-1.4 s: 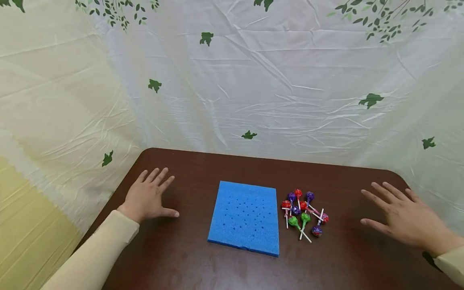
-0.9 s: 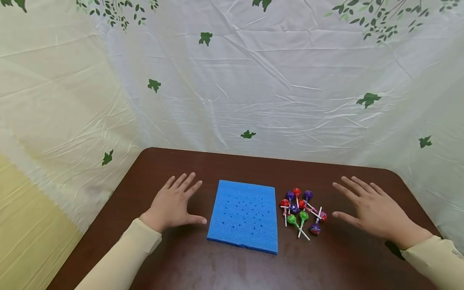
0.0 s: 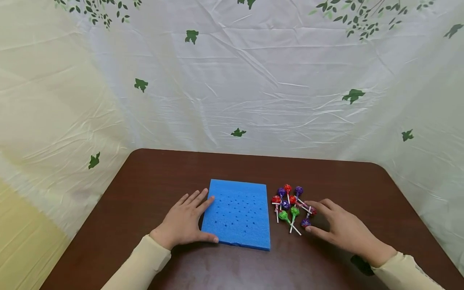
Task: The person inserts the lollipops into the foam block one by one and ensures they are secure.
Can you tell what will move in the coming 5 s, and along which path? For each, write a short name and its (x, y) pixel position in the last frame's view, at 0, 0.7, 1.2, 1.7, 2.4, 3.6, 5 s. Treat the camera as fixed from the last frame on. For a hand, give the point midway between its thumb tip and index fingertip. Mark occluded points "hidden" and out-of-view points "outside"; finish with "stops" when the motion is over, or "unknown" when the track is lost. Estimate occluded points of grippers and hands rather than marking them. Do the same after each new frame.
purple lollipop: (307, 222) (307, 222) (306, 223) (310, 219) (305, 208) (239, 182) (233, 187)
right hand: (311, 214) (310, 224) (309, 224) (313, 219) (305, 208) (244, 179) (238, 183)

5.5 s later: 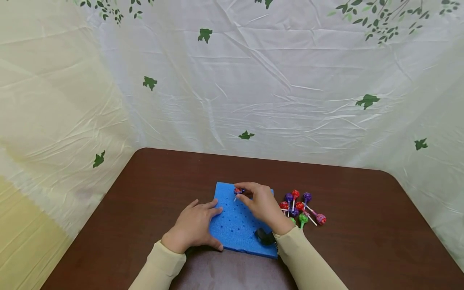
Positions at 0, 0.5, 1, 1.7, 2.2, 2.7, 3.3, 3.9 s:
right hand: (243, 189) (244, 190) (261, 185) (317, 188) (311, 194) (311, 196) (319, 190) (315, 185)

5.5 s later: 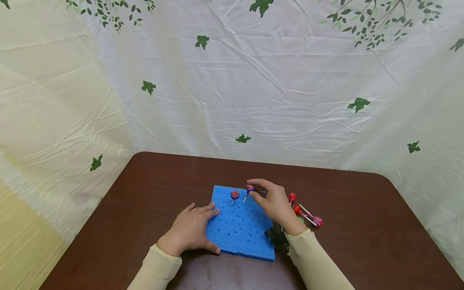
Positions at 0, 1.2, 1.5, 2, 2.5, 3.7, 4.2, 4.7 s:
right hand: (256, 187) (256, 186) (255, 187) (256, 188) (255, 190) (254, 192) (257, 191) (277, 186)

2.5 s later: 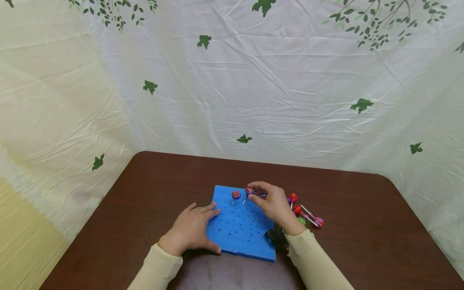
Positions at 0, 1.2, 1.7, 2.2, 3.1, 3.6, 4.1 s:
right hand: (256, 191) (255, 193) (258, 192) (278, 187) (306, 193) (316, 201) (321, 215)

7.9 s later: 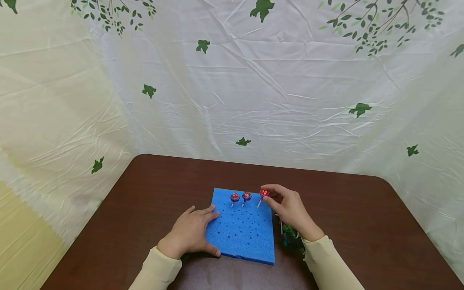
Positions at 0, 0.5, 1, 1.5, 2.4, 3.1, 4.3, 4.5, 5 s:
right hand: (269, 193) (269, 193) (268, 195) (267, 196) (267, 196) (269, 195) (302, 191) (300, 194) (296, 198)

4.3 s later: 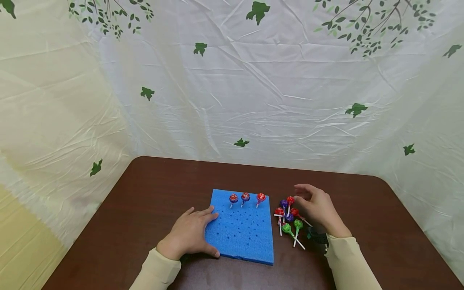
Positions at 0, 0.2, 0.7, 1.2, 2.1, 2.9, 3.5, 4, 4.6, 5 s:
red lollipop: (290, 201) (290, 201) (290, 202) (289, 201) (292, 193) (279, 188) (245, 197) (229, 201) stops
right hand: (301, 191) (298, 194) (294, 198) (294, 198) (298, 189) (285, 185) (253, 192) (237, 198) (234, 201) (234, 202)

